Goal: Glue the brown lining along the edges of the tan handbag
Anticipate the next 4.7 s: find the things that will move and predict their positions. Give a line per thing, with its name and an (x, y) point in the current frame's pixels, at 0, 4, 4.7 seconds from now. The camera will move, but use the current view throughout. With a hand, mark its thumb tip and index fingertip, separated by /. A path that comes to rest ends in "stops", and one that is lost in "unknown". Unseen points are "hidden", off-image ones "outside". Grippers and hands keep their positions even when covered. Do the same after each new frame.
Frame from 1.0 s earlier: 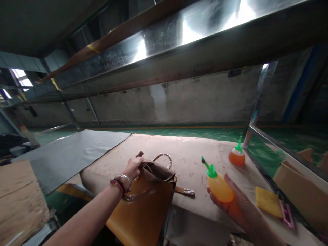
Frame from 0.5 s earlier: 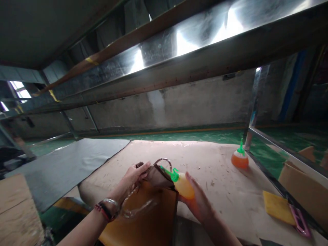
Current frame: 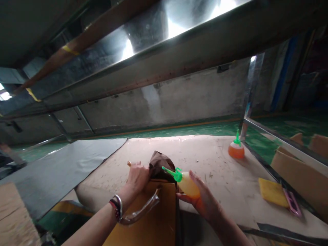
tan handbag with brown lining: (150, 208) hidden (162, 202)
yellow glue bottle with green nozzle: (189, 185) (213, 201) (227, 195)
right hand: (191, 173)/(187, 176) (206, 204)/(210, 189) (220, 198)/(227, 182)

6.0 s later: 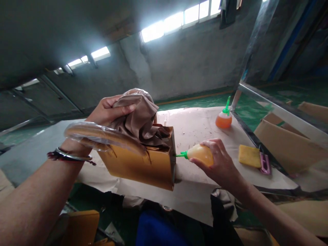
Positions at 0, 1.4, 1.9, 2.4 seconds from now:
tan handbag with brown lining: (139, 154) (136, 187) (139, 191) (138, 195)
yellow glue bottle with green nozzle: (200, 155) (201, 163) (201, 157) (202, 163)
left hand: (139, 109)/(139, 101) (116, 156)/(123, 153) (115, 160)/(125, 159) (110, 168)/(119, 161)
right hand: (191, 157)/(200, 144) (194, 162)/(203, 153) (195, 160)/(203, 151) (194, 166)/(201, 155)

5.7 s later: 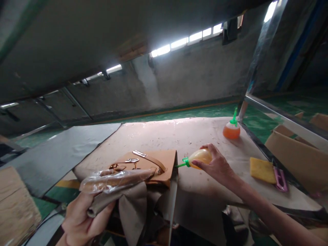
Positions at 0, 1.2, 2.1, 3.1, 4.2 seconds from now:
tan handbag with brown lining: (143, 183) (143, 194) (144, 195) (141, 198) (145, 192)
yellow glue bottle with green nozzle: (199, 159) (203, 182) (205, 177) (211, 201) (209, 233)
left hand: (106, 196)/(105, 200) (112, 206)/(113, 210) (113, 204)/(112, 212) (116, 201)/(114, 209) (116, 201)/(110, 206)
right hand: (192, 158)/(201, 150) (196, 181)/(203, 170) (199, 177)/(207, 167) (202, 199)/(209, 185) (201, 232)/(205, 208)

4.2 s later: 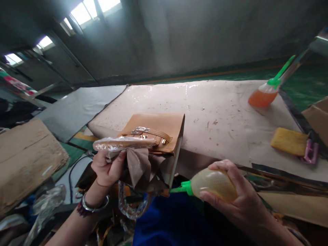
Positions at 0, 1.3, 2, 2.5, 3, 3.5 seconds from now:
tan handbag with brown lining: (151, 147) (151, 145) (149, 144) (150, 143) (148, 144) (144, 147)
right hand: (203, 183)/(211, 167) (201, 184)/(210, 170) (202, 178)/(209, 168) (207, 172)/(213, 171) (207, 173)/(210, 177) (209, 164)/(216, 166)

